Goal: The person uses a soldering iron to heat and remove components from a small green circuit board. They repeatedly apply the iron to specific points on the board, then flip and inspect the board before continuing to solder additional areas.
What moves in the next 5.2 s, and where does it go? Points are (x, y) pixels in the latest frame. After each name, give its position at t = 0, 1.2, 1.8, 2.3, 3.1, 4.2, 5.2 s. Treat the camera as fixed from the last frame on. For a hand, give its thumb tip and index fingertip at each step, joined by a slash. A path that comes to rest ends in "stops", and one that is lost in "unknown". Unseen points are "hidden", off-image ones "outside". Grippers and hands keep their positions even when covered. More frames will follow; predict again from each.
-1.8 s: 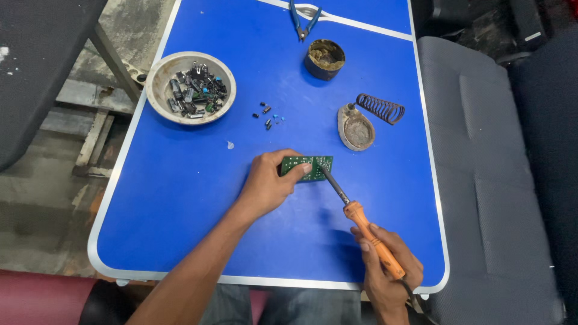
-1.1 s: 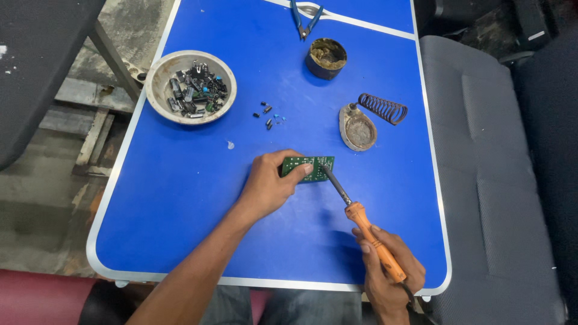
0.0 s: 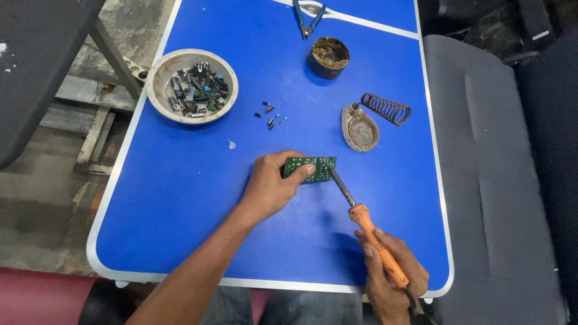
orange-handled soldering iron: (366, 224) (361, 223) (360, 224) (349, 228) (359, 222) stops
right hand: (369, 244)/(375, 233) (366, 239)/(374, 228) (364, 239)/(371, 229) (346, 244)/(350, 239) (364, 239)/(368, 232) (362, 239)/(367, 233) (361, 238)/(367, 228)

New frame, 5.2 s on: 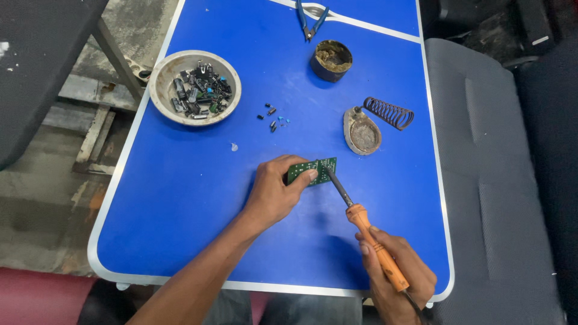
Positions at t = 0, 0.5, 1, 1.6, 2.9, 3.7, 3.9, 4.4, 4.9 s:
orange-handled soldering iron: (364, 225) (366, 223) (366, 222) (366, 220) (366, 219) (372, 215) (369, 216) (364, 225) (377, 225)
right hand: (364, 243)/(370, 233) (362, 248)/(368, 232) (383, 266)/(376, 232) (362, 245)/(367, 229) (366, 236)/(376, 220) (383, 217)/(386, 217) (372, 223)/(380, 218) (359, 247)/(365, 234) (384, 239)/(391, 224)

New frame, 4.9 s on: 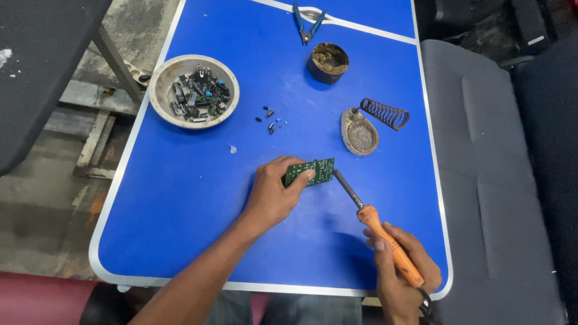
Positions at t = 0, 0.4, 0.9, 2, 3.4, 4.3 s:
right hand: (382, 238)/(388, 223) (375, 233)/(378, 223) (372, 235)/(376, 225) (368, 238)/(372, 227) (369, 234)/(373, 219) (373, 236)/(378, 223)

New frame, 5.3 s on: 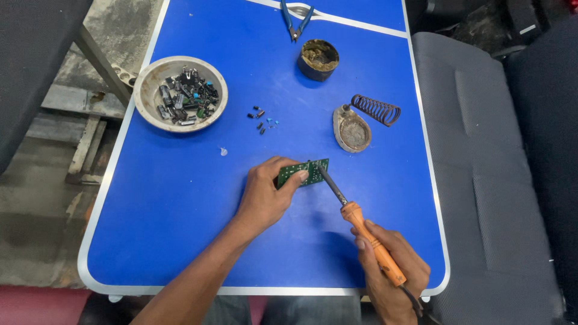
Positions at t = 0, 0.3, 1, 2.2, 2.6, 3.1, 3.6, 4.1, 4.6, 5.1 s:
orange-handled soldering iron: (359, 222) (355, 223) (355, 222) (359, 218) (351, 221) (355, 221) (352, 221) (371, 220) (363, 218) (358, 219)
right hand: (360, 238)/(365, 224) (353, 242)/(362, 228) (353, 243)/(360, 226) (362, 229)/(369, 217) (347, 243)/(353, 228) (354, 235)/(362, 223) (349, 242)/(353, 223) (374, 237)/(379, 218) (365, 234)/(369, 218) (357, 242)/(361, 220)

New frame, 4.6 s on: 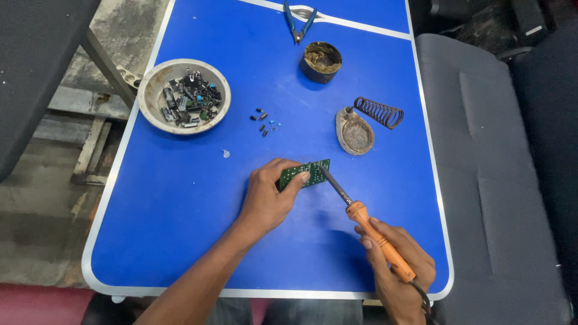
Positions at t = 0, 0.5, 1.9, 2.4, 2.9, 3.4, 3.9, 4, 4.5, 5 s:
orange-handled soldering iron: (365, 221) (359, 222) (398, 226) (453, 176) (423, 150) (449, 149) (450, 129) (438, 127) (415, 135) (415, 132)
left hand: (305, 174)/(306, 171) (306, 174)/(305, 170) (304, 173)/(304, 164) (308, 176)/(311, 164) (314, 183)/(321, 176) stops
right hand: (366, 237)/(371, 221) (358, 245)/(363, 223) (404, 231)/(404, 222) (458, 177)/(455, 177) (430, 152)/(429, 147) (460, 149)/(454, 146) (443, 131)/(446, 112) (433, 130)/(435, 112) (407, 146)/(415, 130) (424, 145)/(428, 126)

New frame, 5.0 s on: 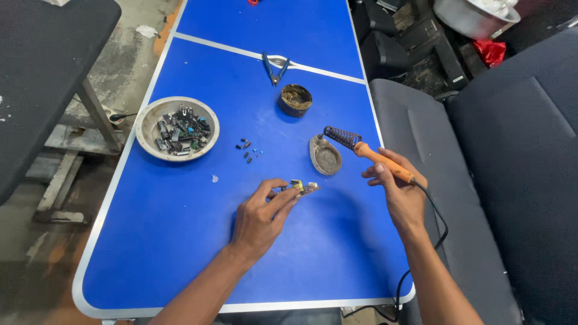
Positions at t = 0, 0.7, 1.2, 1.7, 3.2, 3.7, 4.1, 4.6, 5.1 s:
small green circuit board: (293, 190) (301, 197) (301, 197) (298, 197) (302, 202) (303, 203) (303, 205) (310, 226) (308, 227)
left hand: (294, 200)/(298, 192) (299, 203)/(306, 200) (303, 203)/(309, 200) (298, 202)/(307, 198) (306, 207)/(312, 203) (308, 208)/(315, 205) (307, 212)/(310, 206) (309, 226)/(313, 218) (308, 225)/(311, 219)
right hand: (378, 164)/(379, 150) (324, 206)/(325, 200) (314, 202)/(315, 201) (314, 202)/(314, 201) (318, 210)/(316, 205) (321, 208)/(319, 206) (320, 206)/(319, 207) (319, 213)/(316, 220) (318, 212)/(312, 217)

